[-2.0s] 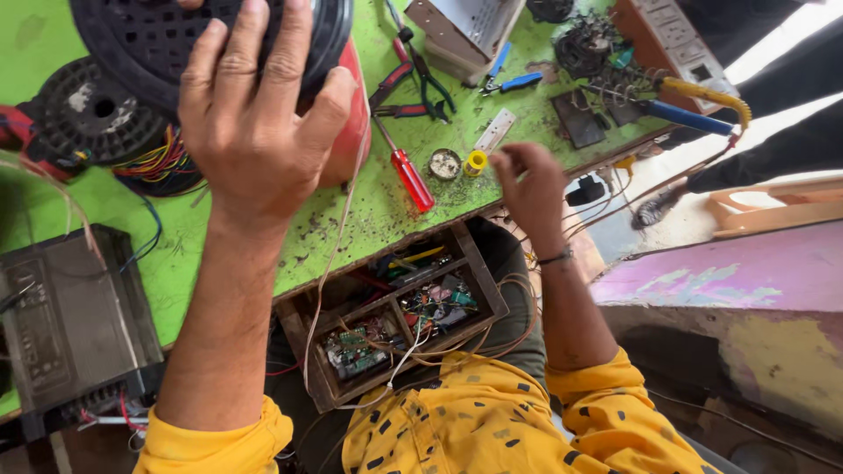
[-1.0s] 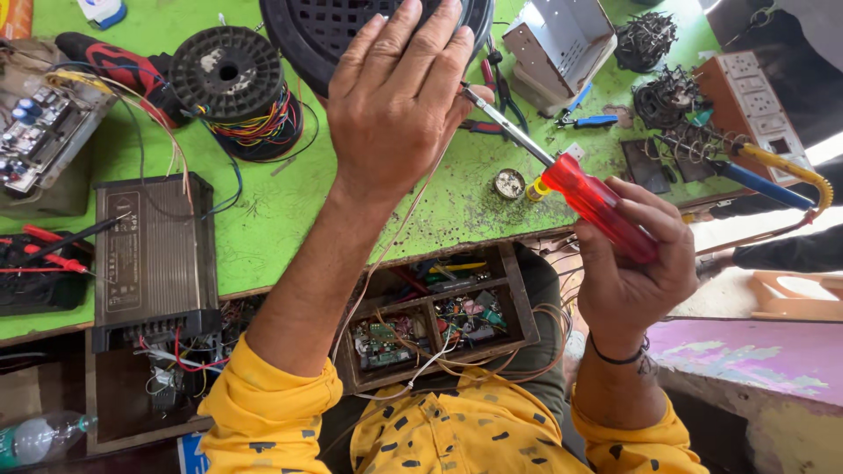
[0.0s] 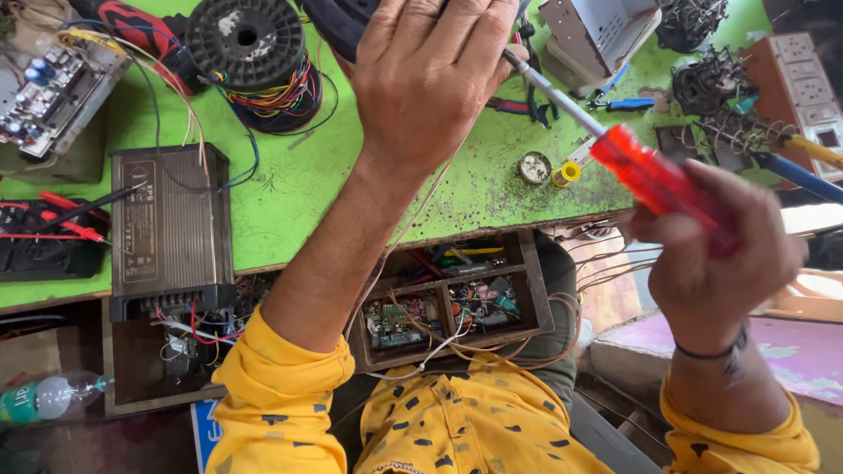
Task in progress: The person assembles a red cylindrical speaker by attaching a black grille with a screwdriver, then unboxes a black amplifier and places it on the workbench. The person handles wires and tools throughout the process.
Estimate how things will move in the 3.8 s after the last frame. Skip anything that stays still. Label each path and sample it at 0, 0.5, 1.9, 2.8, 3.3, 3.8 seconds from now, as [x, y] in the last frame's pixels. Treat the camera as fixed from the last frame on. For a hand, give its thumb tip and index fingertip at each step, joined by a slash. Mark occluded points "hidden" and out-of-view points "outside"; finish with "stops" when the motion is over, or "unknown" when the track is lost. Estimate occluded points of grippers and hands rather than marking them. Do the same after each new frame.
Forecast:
red-handled screwdriver: [622, 151] [597, 164] [576, 169] [581, 169] [635, 167] [615, 191]
red cylindrical speaker with black grille: [395, 26] [381, 26] [368, 19] [355, 40] hidden hidden
left hand: [501, 51]/outside [498, 56]/outside [488, 53]/outside [481, 57]/[481, 13] unknown
right hand: [639, 206]/[671, 178] [613, 207]/[628, 172] [608, 161]/[574, 168] [609, 140]/[593, 185] [627, 173]/[651, 153] [447, 295]/[441, 281]

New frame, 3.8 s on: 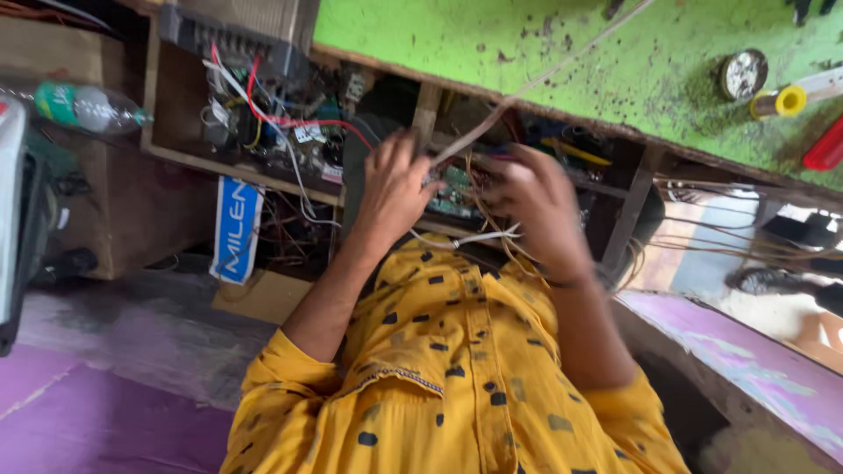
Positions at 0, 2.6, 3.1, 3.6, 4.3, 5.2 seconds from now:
white and yellow cardboard amplifier box: hidden hidden hidden hidden outside [543, 276]
left hand: [449, 171]/[424, 145] [425, 247]/[425, 205] [461, 183]/[483, 167] [560, 257]/[578, 236] outside [402, 258]/[409, 197]
right hand: [527, 177]/[526, 159] outside outside outside outside [679, 331]/[655, 299]

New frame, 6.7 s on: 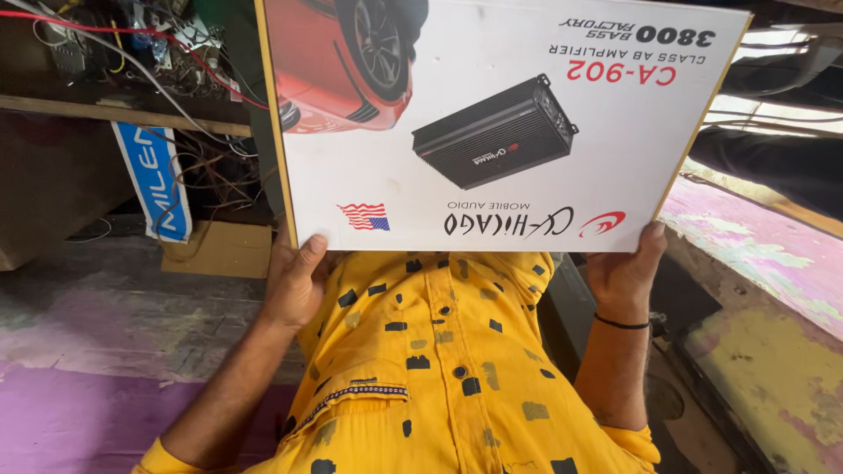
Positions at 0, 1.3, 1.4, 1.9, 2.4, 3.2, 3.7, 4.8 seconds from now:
white and yellow cardboard amplifier box: [494, 125] [491, 180] [478, 220] [498, 263] [477, 239] [481, 170] [490, 214] [469, 301]
left hand: [321, 237]/[323, 194] [251, 137]/[291, 50] [264, 207]/[286, 89] [275, 329]/[291, 158] [298, 298]/[334, 200] [308, 60]/[329, 50] [257, 181]/[259, 162] [344, 345]/[343, 263]
right hand: [665, 227]/[627, 190] [764, 137]/[748, 84] [753, 238]/[760, 164] [787, 303]/[769, 246] outside/[772, 469] [722, 137]/[751, 98] outside [579, 297]/[572, 183]

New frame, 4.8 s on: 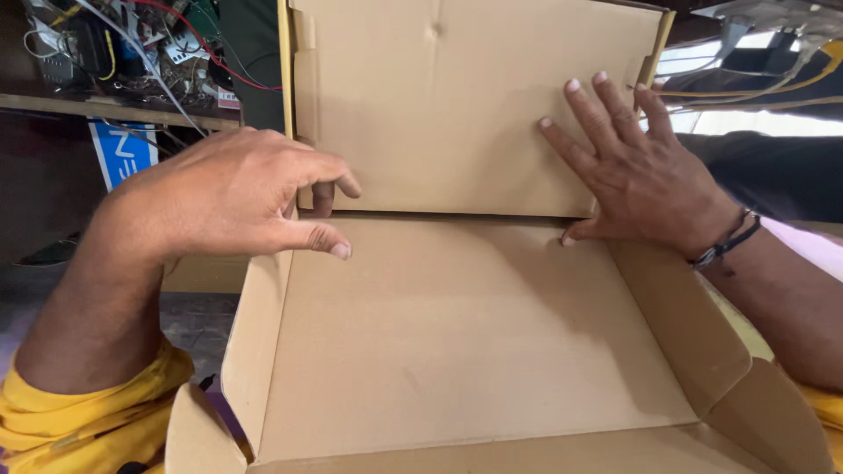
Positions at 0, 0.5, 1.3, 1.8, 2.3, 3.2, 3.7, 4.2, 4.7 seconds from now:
white and yellow cardboard amplifier box: [468, 217] [448, 204] [438, 207] [447, 193] [457, 186] [450, 200] [467, 193] [476, 219] [479, 205]
black ribbed amplifier: hidden hidden hidden hidden [458, 49] [457, 78] [475, 99] [486, 95] [489, 65]
left hand: [349, 260]/[344, 191] [333, 236]/[313, 211] [342, 189]/outside [385, 40]/outside [373, 147]/outside [371, 74]/outside [429, 109]/outside [418, 114]/[389, 51] [438, 52]/[384, 48]
right hand: [568, 236]/[550, 120] [571, 223]/[539, 143] [692, 174]/[703, 98] [586, 55]/[617, 23] [611, 331]/[561, 283] [609, 10]/[576, 8] [590, 58]/[593, 29] [578, 106]/[628, 35] [626, 83]/[637, 46]

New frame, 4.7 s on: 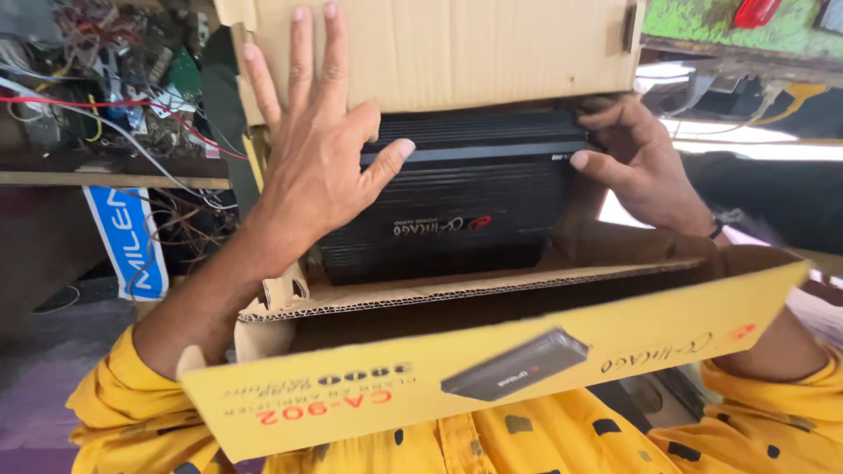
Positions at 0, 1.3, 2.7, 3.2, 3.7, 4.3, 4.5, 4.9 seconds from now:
white and yellow cardboard amplifier box: [454, 276] [470, 276] [446, 224] [758, 179] outside outside outside hidden
black ribbed amplifier: [445, 204] [431, 250] [135, 35] hidden outside outside outside outside
left hand: [407, 151]/[358, 147] [317, 309]/[279, 185] [139, 359]/[47, 237] unknown
right hand: [582, 162]/[589, 130] [577, 245]/[597, 156] [619, 152]/[606, 131] [794, 98]/[789, 65] outside outside outside [554, 166]/[687, 100]

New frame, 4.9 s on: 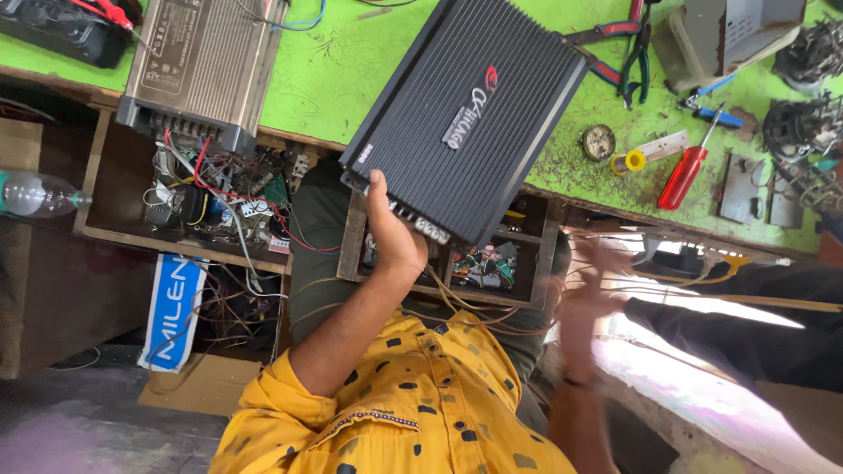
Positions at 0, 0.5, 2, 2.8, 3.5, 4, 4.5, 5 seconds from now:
black ribbed amplifier: [468, 116] [460, 63] [484, 108] [472, 124] stops
folded bundle of banknotes: hidden [557, 11] [498, 221] [456, 187] [460, 200] [474, 199] [458, 240] [455, 252]
left hand: [375, 175]/[392, 156] [406, 178]/[409, 186] [442, 160]/[400, 84] [307, 243]/[322, 254] [410, 222]/[398, 208] [447, 198]/[449, 180] [443, 237]/[453, 238] [445, 246]/[448, 237]
right hand: [546, 280]/[636, 246] [486, 191]/[514, 158] [514, 222]/[507, 210] [504, 194]/[568, 160] [470, 198]/[493, 198] [503, 192]/[510, 180] [461, 244]/[467, 230] [463, 248]/[459, 241]

